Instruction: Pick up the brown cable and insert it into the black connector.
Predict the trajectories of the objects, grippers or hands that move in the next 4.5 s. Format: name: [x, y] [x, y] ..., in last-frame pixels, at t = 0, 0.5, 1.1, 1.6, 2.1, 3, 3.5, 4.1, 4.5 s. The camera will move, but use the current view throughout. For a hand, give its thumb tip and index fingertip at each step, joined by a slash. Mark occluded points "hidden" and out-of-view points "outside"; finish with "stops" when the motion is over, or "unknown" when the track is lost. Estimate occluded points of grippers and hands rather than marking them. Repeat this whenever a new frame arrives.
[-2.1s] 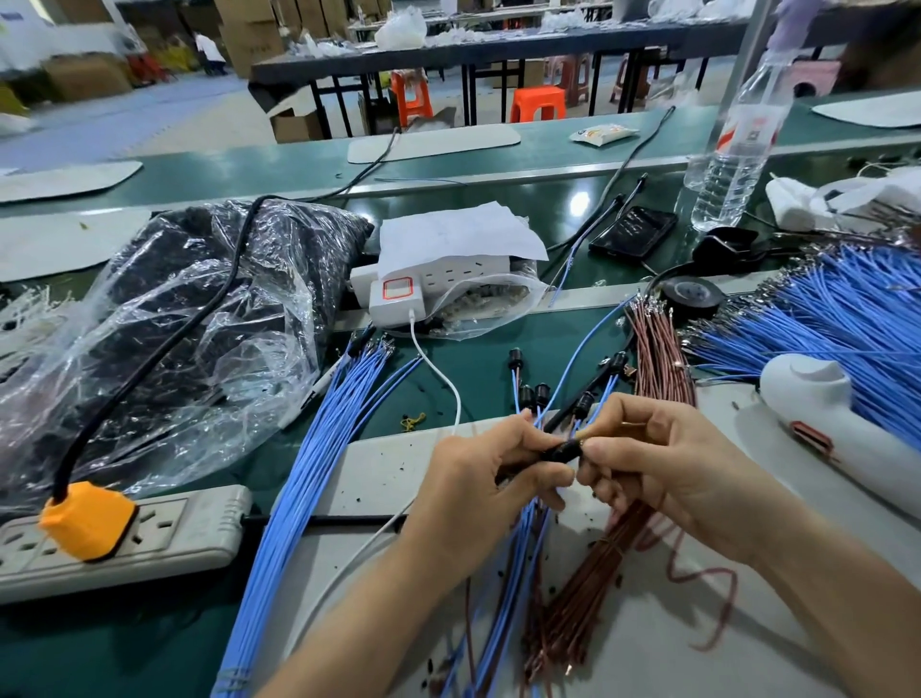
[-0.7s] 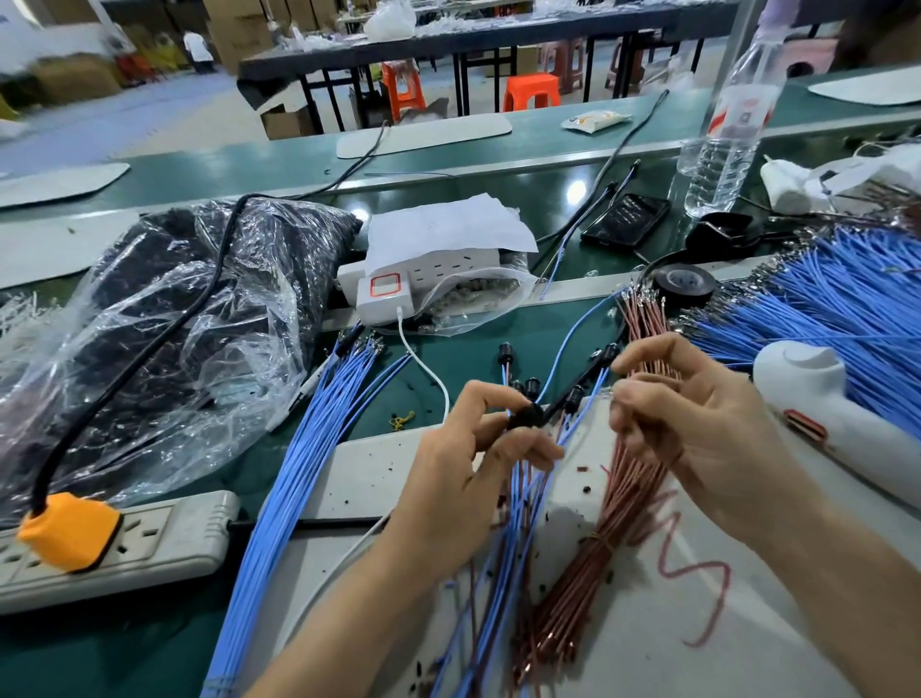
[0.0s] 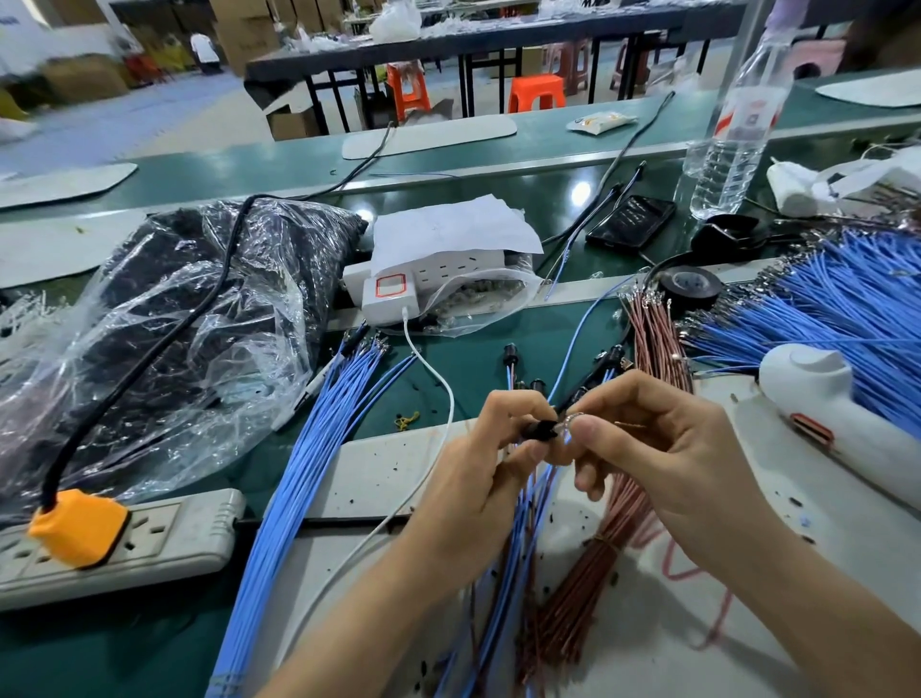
black connector: [541, 430] [554, 445] [558, 447] [563, 457] [560, 454] [541, 435] [557, 439] [560, 443] [554, 436]
left hand: [538, 437]/[556, 424] [562, 451]/[568, 433] [564, 457]/[569, 432] [555, 467]/[558, 439] [567, 466]/[562, 430] [531, 441]/[561, 413] [561, 440]/[567, 417] [563, 444]/[575, 412] [547, 437]/[566, 413]
right hand: [576, 431]/[575, 428] [574, 445]/[581, 448] [575, 438]/[587, 449] [579, 450]/[597, 460] [574, 451]/[591, 458] [577, 427]/[570, 428] [572, 423]/[583, 437] [580, 417]/[586, 448] [576, 436]/[569, 429]

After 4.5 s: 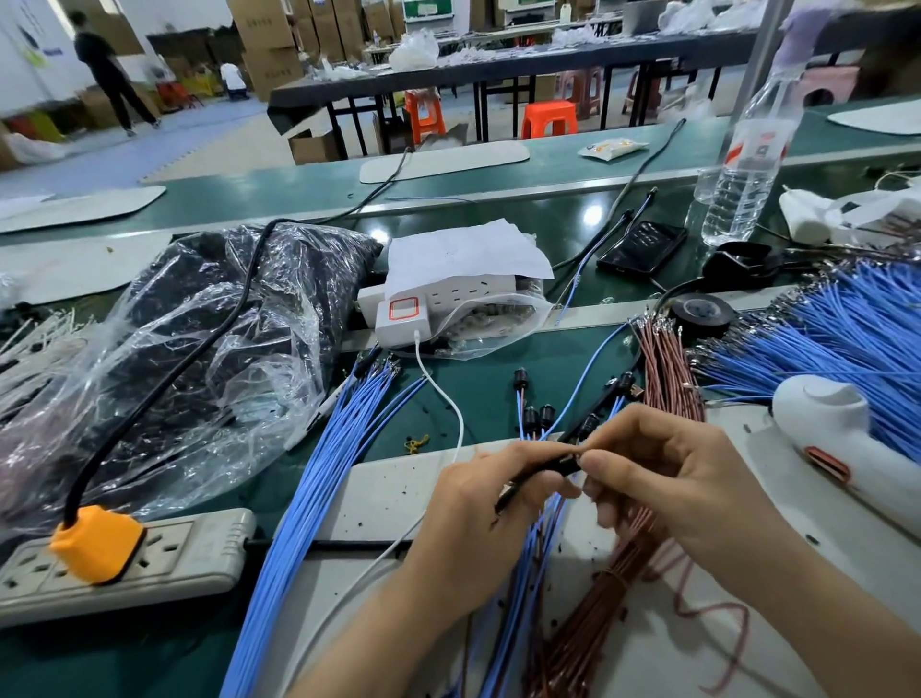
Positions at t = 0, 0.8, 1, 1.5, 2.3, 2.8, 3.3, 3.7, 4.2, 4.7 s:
black connector: [564, 465] [550, 457] [556, 459] [561, 464] [572, 483] [553, 467] [541, 450] [549, 457] [566, 473] [561, 462]
brown cable: [468, 640] [466, 637] [460, 642] [448, 642] [452, 641] [448, 649] [449, 650] [444, 651] [441, 657] [449, 640]
blue cable: [590, 366] [602, 354] [604, 356] [594, 363] [583, 364] [587, 368] [606, 347] [598, 353] [587, 364] [581, 365]
left hand: [557, 465]/[576, 442] [537, 458]/[570, 445] [542, 461]/[572, 445] [554, 458]/[568, 447] [569, 483]/[583, 482] [565, 467]/[568, 460] [536, 460]/[553, 434] [546, 469]/[563, 447] [562, 483]/[575, 455] [563, 472]/[564, 455]
right hand: [586, 466]/[579, 458] [591, 466]/[575, 446] [578, 463]/[575, 449] [576, 474]/[575, 466] [589, 496]/[586, 487] [590, 460]/[593, 452] [585, 468]/[573, 447] [574, 470]/[571, 453] [585, 457]/[591, 474] [588, 473]/[565, 451]

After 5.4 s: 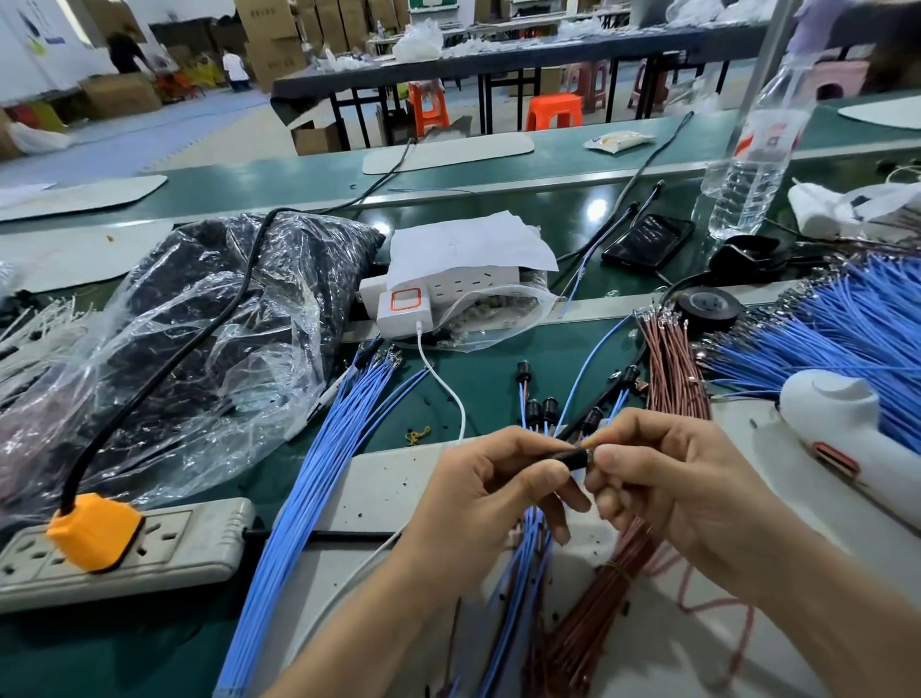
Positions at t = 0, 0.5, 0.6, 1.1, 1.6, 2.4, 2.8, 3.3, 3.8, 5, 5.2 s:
black connector: [571, 459] [574, 461] [576, 467] [576, 476] [578, 479] [574, 483] [566, 467] [568, 473] [541, 429] hidden hidden
brown cable: [455, 626] [460, 618] [461, 619] [464, 620] [459, 617] [458, 625] [471, 605] [470, 615] [451, 625] hidden hidden
blue cable: [590, 358] [588, 362] [587, 363] [590, 362] [588, 362] [591, 361] [595, 364] [597, 359] [585, 352] [646, 386] hidden
left hand: [560, 466]/[574, 457] [572, 468]/[575, 462] [567, 472]/[578, 466] [571, 486]/[580, 475] [569, 473]/[576, 480] [568, 487]/[576, 487] [573, 471]/[558, 481] [567, 487]/[562, 485] [542, 439]/[550, 423] [564, 627]/[606, 588] [531, 601]/[521, 577]
right hand: [598, 471]/[590, 467] [588, 466]/[595, 462] [583, 473]/[597, 472] [594, 492]/[590, 484] [598, 484]/[580, 476] [584, 490]/[573, 486] [585, 469]/[552, 460] [576, 470]/[584, 473] [552, 409]/[501, 445] [687, 298]/[673, 319] [568, 376]/[571, 372]

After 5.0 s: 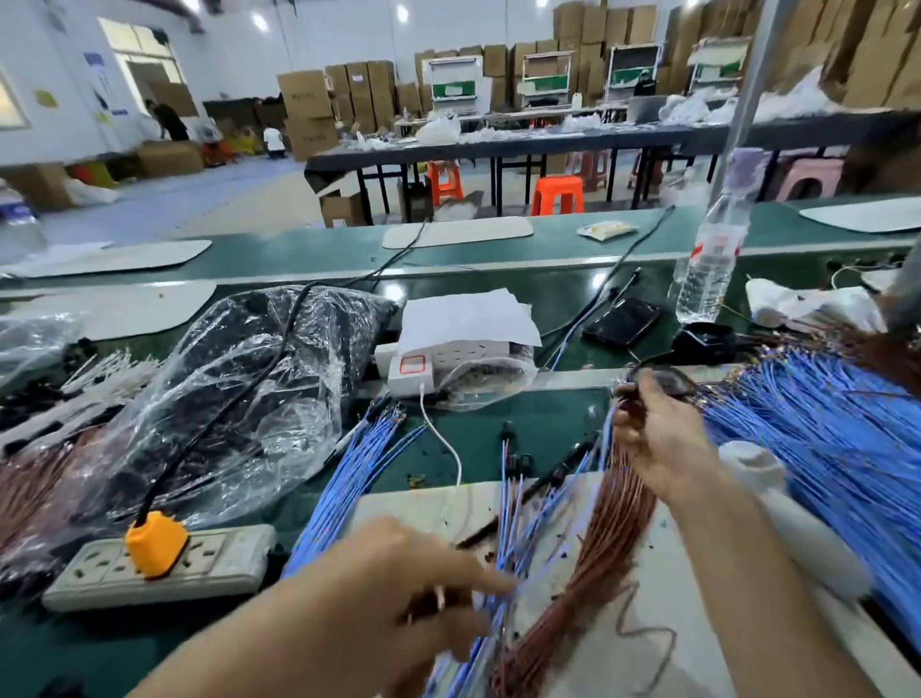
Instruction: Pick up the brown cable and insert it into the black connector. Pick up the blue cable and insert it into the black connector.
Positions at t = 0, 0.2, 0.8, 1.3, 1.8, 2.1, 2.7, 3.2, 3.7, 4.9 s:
black connector: hidden hidden hidden hidden [299, 404] hidden hidden hidden hidden [406, 464]
blue cable: hidden hidden hidden hidden hidden hidden hidden [342, 476] [549, 287] [528, 440]
left hand: [502, 606]/[534, 584] [491, 608]/[487, 594] [256, 447]/[246, 452] [276, 436]/[266, 438] [275, 390]/[277, 401] [292, 391]/[291, 408] [344, 438]/[350, 457] [352, 451]/[324, 462] [534, 313]/[521, 324] [424, 441]/[433, 426]
right hand: [635, 375]/[623, 392] [542, 435]/[545, 432] [511, 471]/[518, 454] [519, 473]/[520, 457] [519, 471]/[519, 454] [518, 470]/[518, 453] [517, 469]/[517, 452] [515, 468]/[517, 450] [466, 469]/[456, 441] [592, 421]/[560, 429]

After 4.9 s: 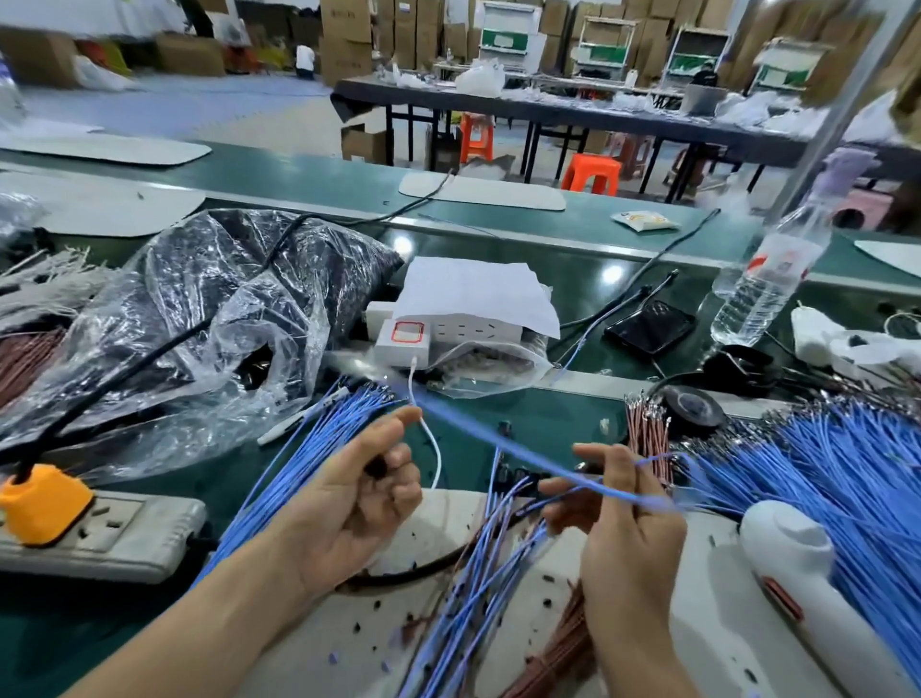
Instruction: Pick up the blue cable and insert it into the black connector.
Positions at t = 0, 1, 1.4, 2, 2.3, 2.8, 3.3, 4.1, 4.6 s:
black connector: [376, 466] [454, 489] [464, 499] [468, 506] [465, 503] [475, 520] [486, 496] [490, 508] [484, 511]
blue cable: [532, 459] [621, 540] [639, 549] [638, 567] [637, 565] [646, 580] [638, 527] [411, 427] [405, 427]
left hand: [403, 446]/[419, 420] [467, 503]/[485, 432] [481, 508]/[501, 460] [482, 513]/[503, 461] [480, 510]/[497, 454] [491, 523]/[505, 457] [468, 498]/[481, 496] [484, 508]/[494, 452] [468, 504]/[474, 496]
right hand: [619, 453]/[574, 453] [555, 492]/[506, 500] [578, 502]/[527, 506] [542, 500]/[503, 507] [552, 492]/[507, 496] [520, 485]/[476, 505] [496, 483]/[480, 473] [464, 501]/[475, 485] [458, 512]/[476, 501]

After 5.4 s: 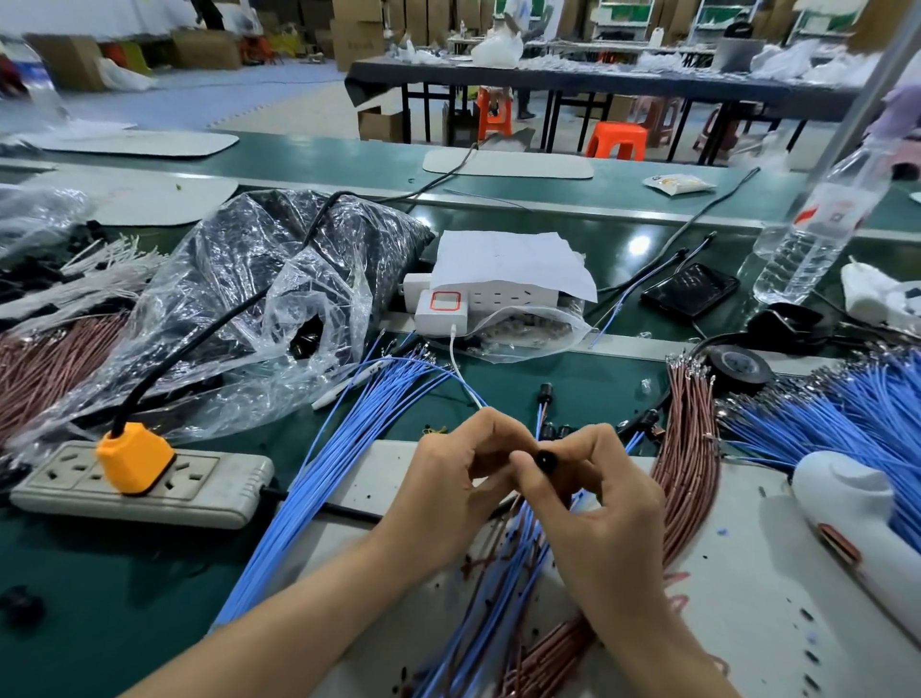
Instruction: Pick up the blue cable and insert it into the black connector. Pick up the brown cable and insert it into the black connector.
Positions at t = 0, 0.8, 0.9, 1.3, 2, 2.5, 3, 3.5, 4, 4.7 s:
black connector: [545, 462] [545, 460] [545, 459] [544, 463] [512, 417] [495, 419] [494, 418] [499, 424] [507, 431] [512, 438]
blue cable: [459, 379] [454, 375] [454, 372] [453, 369] [444, 361] [449, 357] stops
brown cable: hidden hidden hidden hidden hidden [694, 470] [712, 440] [728, 439] [727, 421] [698, 432]
left hand: [528, 460]/[536, 449] [530, 465]/[537, 462] [532, 467]/[532, 464] [539, 457]/[532, 459] [519, 436]/[519, 416] [512, 427]/[520, 426] [508, 422]/[521, 423] [515, 433]/[528, 429] [524, 441]/[534, 439] [528, 449]/[535, 447]
right hand: [512, 452]/[542, 465] [516, 451]/[540, 465] [521, 452]/[541, 465] [522, 459]/[539, 456] [663, 449]/[683, 473] [671, 456]/[683, 482] [703, 407]/[709, 427] [726, 408]/[724, 420] [757, 393]/[736, 386] [692, 420]/[690, 459]

